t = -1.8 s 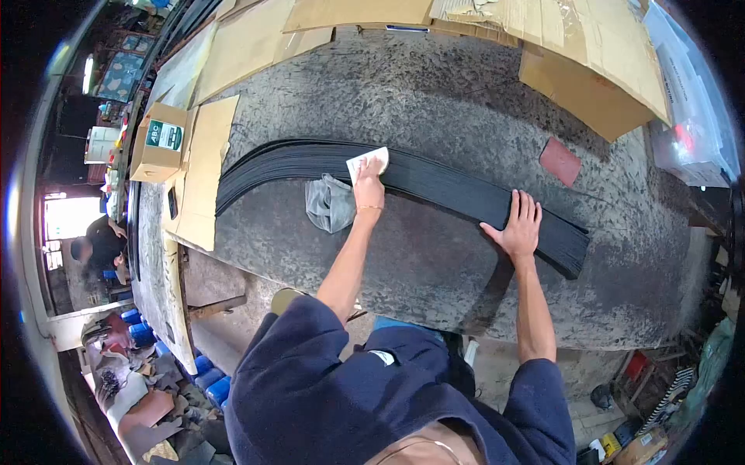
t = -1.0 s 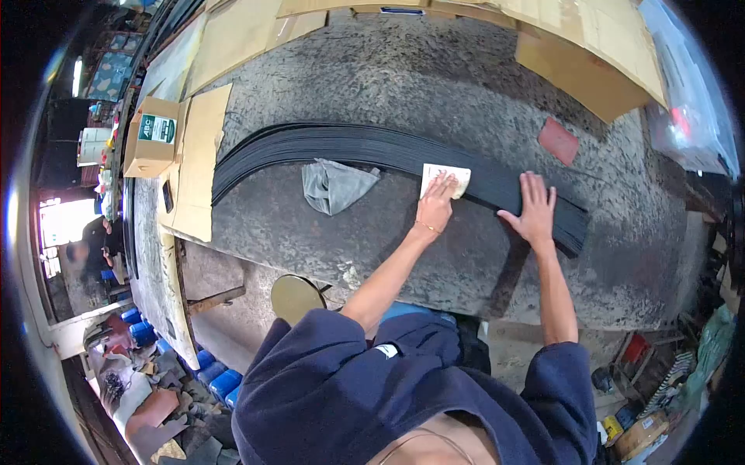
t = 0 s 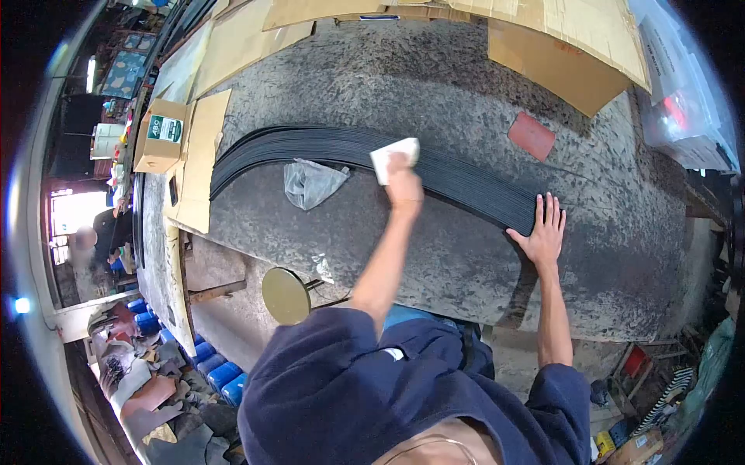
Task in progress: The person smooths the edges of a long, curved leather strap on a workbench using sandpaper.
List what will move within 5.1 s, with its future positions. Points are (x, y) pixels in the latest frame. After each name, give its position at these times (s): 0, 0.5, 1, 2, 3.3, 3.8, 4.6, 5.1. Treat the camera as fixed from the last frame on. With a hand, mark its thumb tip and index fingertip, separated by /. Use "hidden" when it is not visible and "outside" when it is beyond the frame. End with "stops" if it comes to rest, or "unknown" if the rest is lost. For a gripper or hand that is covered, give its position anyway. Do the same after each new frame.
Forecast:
white-backed red sandpaper: (395, 159) (448, 163) (441, 186) (432, 192) (428, 235) stops
left hand: (418, 174)/(417, 157) (453, 177)/(458, 162) (443, 200)/(444, 182) (427, 202)/(432, 186) (468, 231)/(473, 200) (438, 222)/(427, 194) (452, 228)/(446, 198) (408, 199)/(399, 175)

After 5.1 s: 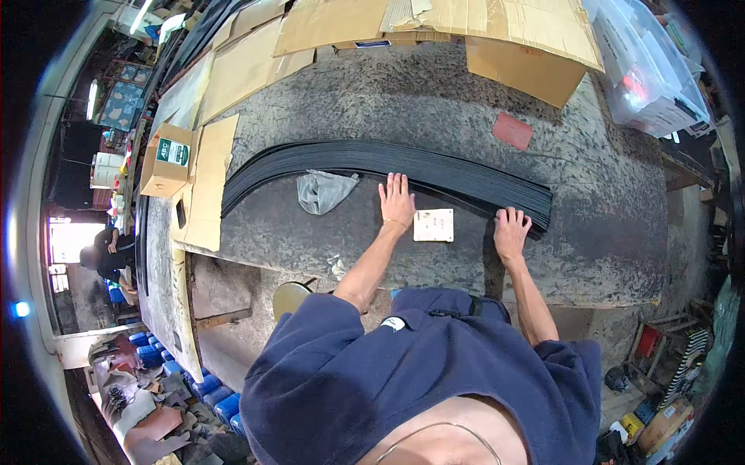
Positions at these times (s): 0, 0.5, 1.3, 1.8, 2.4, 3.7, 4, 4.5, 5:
white-backed red sandpaper: (433, 226) (433, 226) (448, 199) (442, 193) (483, 212) (520, 220) (555, 231) (515, 253) (482, 261)
single black leather strap: hidden (385, 179) (384, 183) (388, 182) (387, 192) (390, 196) (391, 197) (391, 195) (391, 178)
left hand: (413, 196)/(403, 175) (397, 195)/(397, 181) (408, 194)/(411, 190) (422, 198)/(424, 193) (422, 205)/(423, 203) (422, 206)/(423, 203) (422, 207)/(423, 204) (423, 206)/(424, 203) (406, 185)/(406, 183)
right hand: (497, 220)/(501, 211) (522, 226)/(525, 220) (435, 214)/(439, 207) (440, 211)/(441, 189) (470, 231)/(474, 207) (520, 240)/(526, 220) (544, 245)/(553, 232) (507, 274)/(522, 258) (477, 212)/(481, 200)

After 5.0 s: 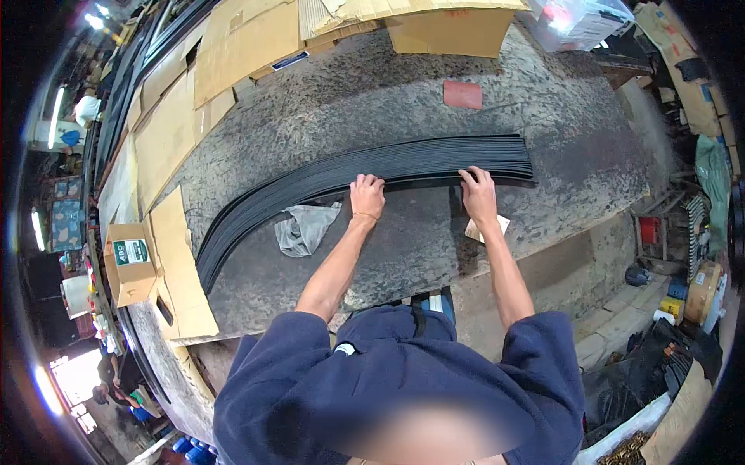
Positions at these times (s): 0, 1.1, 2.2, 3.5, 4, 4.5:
white-backed red sandpaper: (487, 228) (487, 228) (487, 228) (372, 191) (310, 213) (329, 212)
bundle of black leather straps: (361, 167) (370, 168) (341, 173) stops
right hand: (466, 183)/(465, 171) (515, 162)/(530, 155) (455, 148)/(459, 129) (446, 154)/(453, 129) (412, 179)/(403, 145) (412, 179)/(405, 146)

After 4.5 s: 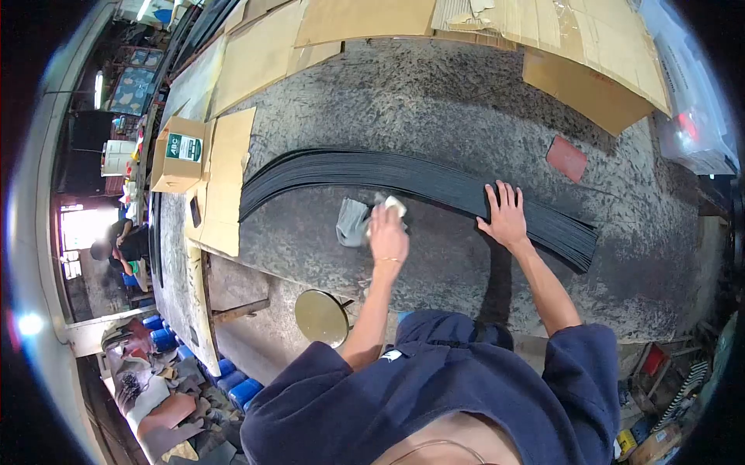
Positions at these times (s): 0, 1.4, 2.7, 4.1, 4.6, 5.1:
white-backed red sandpaper: (389, 213) (470, 221) (401, 167) (390, 179) (424, 191) (375, 178)
gray cloth rag: (359, 222) (435, 209) (406, 269) stops
left hand: (398, 222)/(395, 208) (471, 243)/(487, 229) (413, 172)/(411, 157) (400, 182)/(398, 177) (420, 195)/(425, 184) (399, 180)/(398, 171)
right hand: (480, 219)/(490, 185) (504, 226)/(524, 195) stops

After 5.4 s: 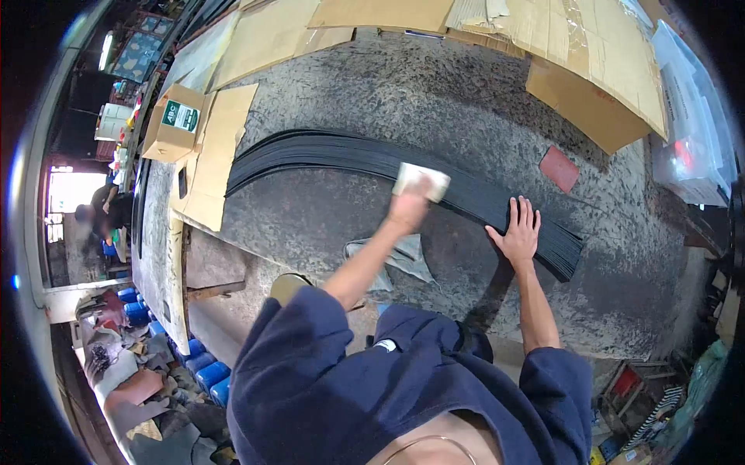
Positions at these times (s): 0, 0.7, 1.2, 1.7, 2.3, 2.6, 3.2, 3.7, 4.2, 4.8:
white-backed red sandpaper: (421, 183) (444, 195) (466, 196) (494, 207) (347, 212) stops
gray cloth rag: (392, 259) (392, 259) (392, 259) (392, 259) (392, 259) (392, 259) (392, 259) (386, 235) (398, 169) (449, 186)
left hand: (422, 199)/(427, 183) (442, 211)/(449, 194) (449, 203)/(453, 193) (485, 216)/(492, 203) (391, 216)/(370, 197) (475, 209)/(468, 177) (422, 187)/(410, 159) (384, 227)/(390, 213) (427, 176)/(408, 151) (438, 173)/(444, 163)
right hand: (489, 226)/(514, 198) (520, 243)/(547, 215) (519, 244)/(548, 216) (520, 243)/(549, 215) (519, 244)/(544, 217) (494, 215)/(515, 191) (482, 208)/(499, 184) (483, 207)/(500, 184) (483, 208)/(499, 186) (510, 202)/(521, 191)

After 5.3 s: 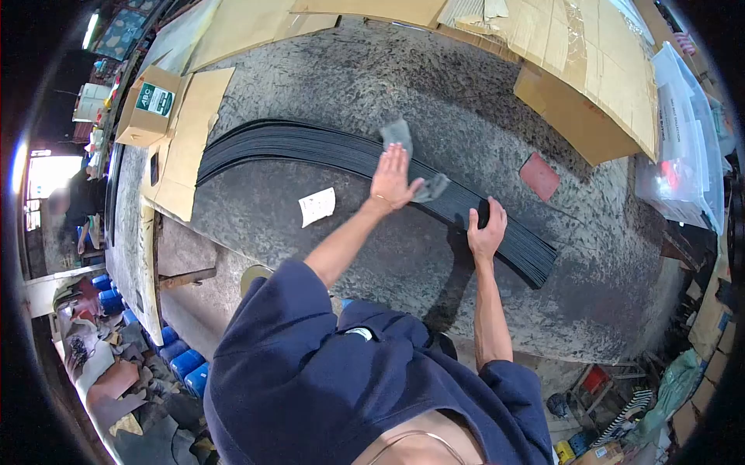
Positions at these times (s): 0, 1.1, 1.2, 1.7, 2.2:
gray cloth rag: (407, 164) (485, 200) (505, 222) (455, 177) (549, 266)
left hand: (421, 179)/(403, 149) (475, 225)/(480, 205) (492, 242)/(505, 228) (418, 167)/(413, 152) (414, 168)/(408, 154)
right hand: (472, 210)/(489, 198) (501, 220)/(510, 208) (513, 223)/(520, 212) (427, 199)/(441, 180) (546, 255)/(560, 245)

